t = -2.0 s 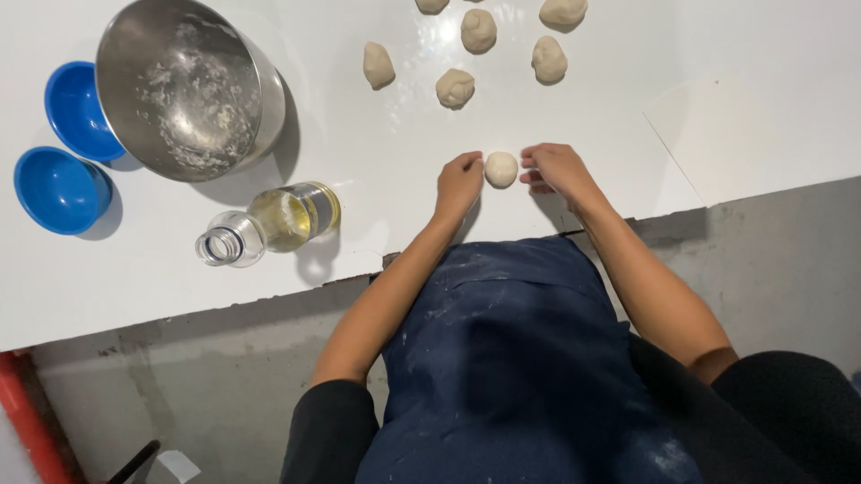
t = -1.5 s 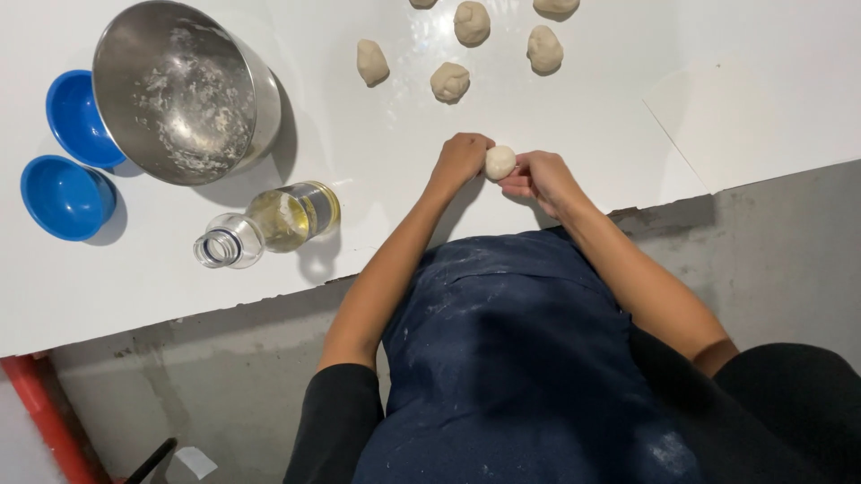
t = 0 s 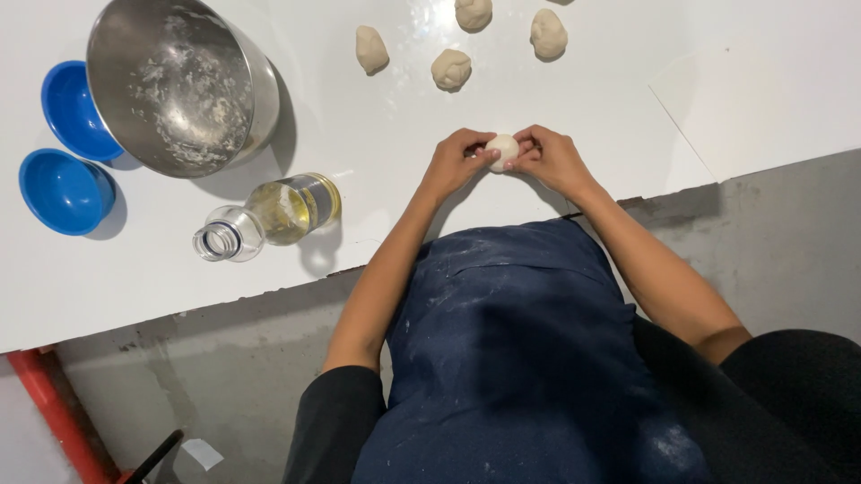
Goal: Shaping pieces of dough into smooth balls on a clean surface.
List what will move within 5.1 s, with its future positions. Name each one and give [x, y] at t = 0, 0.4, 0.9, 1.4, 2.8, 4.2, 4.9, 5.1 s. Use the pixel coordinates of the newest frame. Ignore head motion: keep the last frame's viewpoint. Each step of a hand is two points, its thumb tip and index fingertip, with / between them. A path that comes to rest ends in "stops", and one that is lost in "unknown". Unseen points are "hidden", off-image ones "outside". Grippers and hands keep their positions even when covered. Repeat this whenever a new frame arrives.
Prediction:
left hand: [498, 151]/[492, 135] [497, 152]/[491, 135] [502, 175]/[495, 135] [498, 168]/[493, 133] [499, 160]/[488, 131] [480, 156]/[480, 145] [464, 161]/[481, 165] [461, 161]/[476, 164]
right hand: [506, 162]/[515, 142] [505, 150]/[514, 141] [500, 159]/[516, 142] [502, 162]/[515, 142] [513, 155]/[509, 142] [518, 152]/[509, 147] [509, 129]/[491, 135] [514, 132]/[496, 135]

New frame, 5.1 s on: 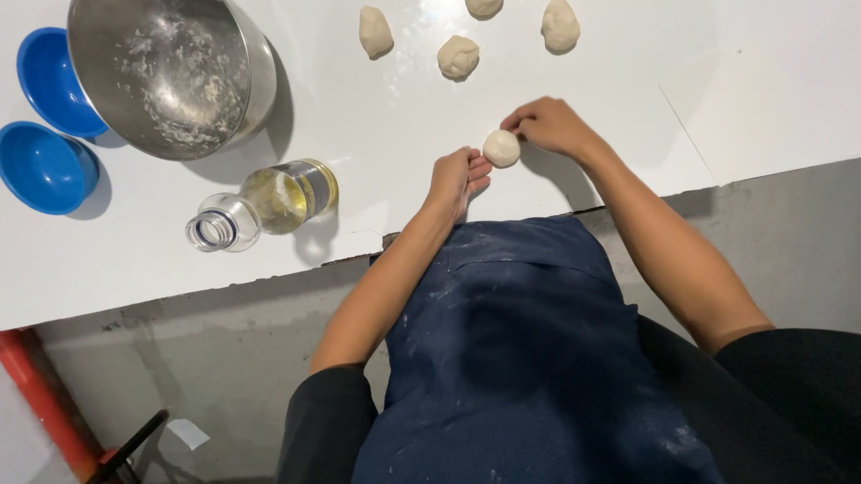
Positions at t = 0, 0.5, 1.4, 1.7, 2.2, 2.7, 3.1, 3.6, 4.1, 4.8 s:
smooth white dough ball: [502, 148] [503, 144] [500, 142] [487, 134] [507, 127] [517, 134] [504, 121] [500, 152] [511, 156] [511, 167]
left hand: [468, 150]/[482, 154] [471, 133]/[485, 140] [499, 165]/[511, 120] [488, 156]/[493, 117] [517, 159]/[510, 103] [535, 168]/[530, 95] [517, 140]/[504, 81] [494, 140]/[512, 113] [524, 168]/[528, 117] [531, 184]/[532, 124]
right hand: [525, 122]/[506, 125] [536, 144]/[521, 139] [530, 135]/[508, 133] [523, 132]/[504, 131] [521, 108]/[493, 111] [530, 118]/[507, 108] [553, 111]/[525, 105] [515, 140]/[502, 118] [529, 142]/[516, 119] [527, 149]/[508, 119]

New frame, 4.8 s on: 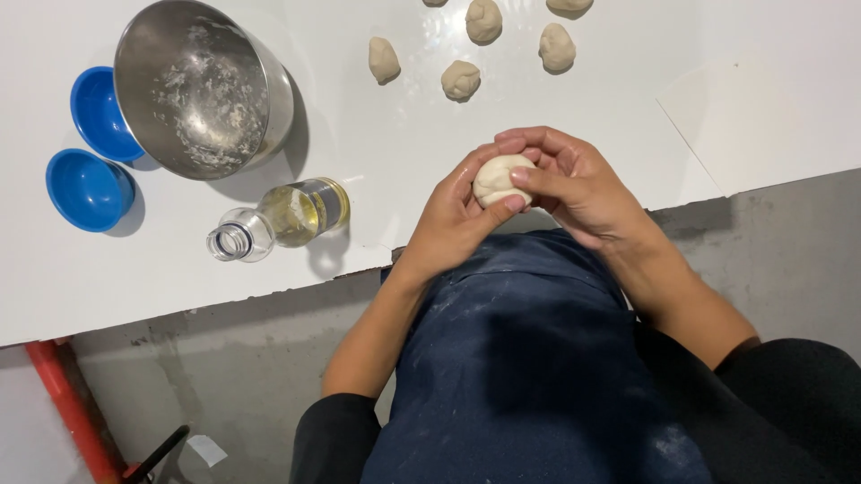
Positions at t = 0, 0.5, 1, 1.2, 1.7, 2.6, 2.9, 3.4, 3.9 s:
left hand: [523, 197]/[522, 142] [508, 182]/[524, 143] [492, 165]/[520, 145] [519, 195]/[522, 138] [508, 183]/[518, 139] [509, 186]/[526, 144] [500, 184]/[521, 145] [521, 210]/[525, 146] [525, 193]/[527, 134]
right hand: [518, 165]/[501, 138] [518, 169]/[503, 139] [504, 179]/[499, 135] [513, 167]/[502, 135] [523, 182]/[504, 136] [524, 195]/[508, 134] [508, 196]/[504, 138] [512, 177]/[504, 146] [542, 142]/[509, 122]

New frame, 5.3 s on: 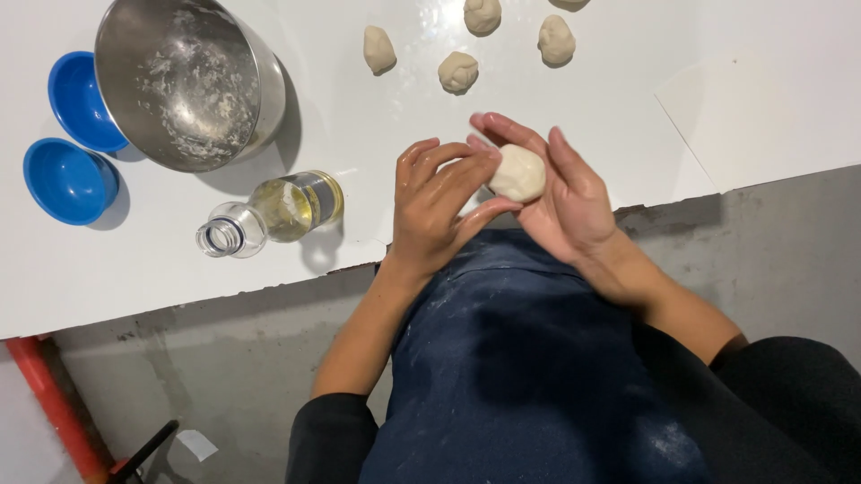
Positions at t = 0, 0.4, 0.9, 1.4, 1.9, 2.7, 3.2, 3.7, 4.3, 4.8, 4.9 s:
smooth white dough ball: [515, 175] [522, 178] [530, 179] [519, 205] [510, 187] [514, 191] [514, 201] [509, 207] [514, 205] [506, 185] [508, 185]
left hand: [516, 212]/[499, 161] [524, 214]/[511, 159] [531, 232]/[539, 187] [525, 232]/[538, 189] [534, 222]/[525, 154] [546, 208]/[532, 170] [521, 193]/[521, 176] [523, 192]/[518, 169] [519, 241]/[527, 156] [527, 220]/[508, 150] [519, 215]/[510, 154]
right hand: [557, 124]/[485, 124] [540, 130]/[512, 150] [545, 129]/[500, 146] [527, 135]/[480, 171] [541, 151]/[490, 159] [541, 150]/[489, 163] [538, 151]/[496, 166] [523, 162]/[473, 186] [538, 141]/[476, 180] [539, 151]/[495, 167] [539, 151]/[496, 164]

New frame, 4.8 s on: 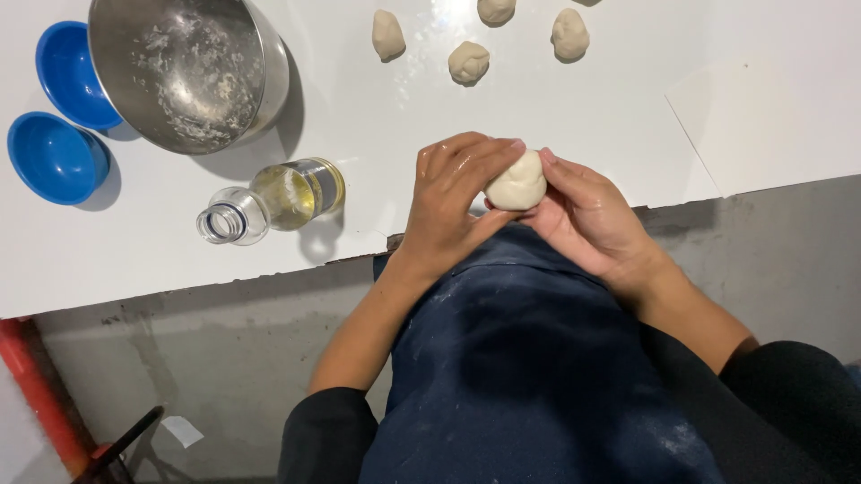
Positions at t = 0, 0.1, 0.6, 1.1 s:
left hand: [536, 217]/[522, 144] [528, 211]/[523, 148] [528, 220]/[511, 138] [527, 204]/[530, 162]

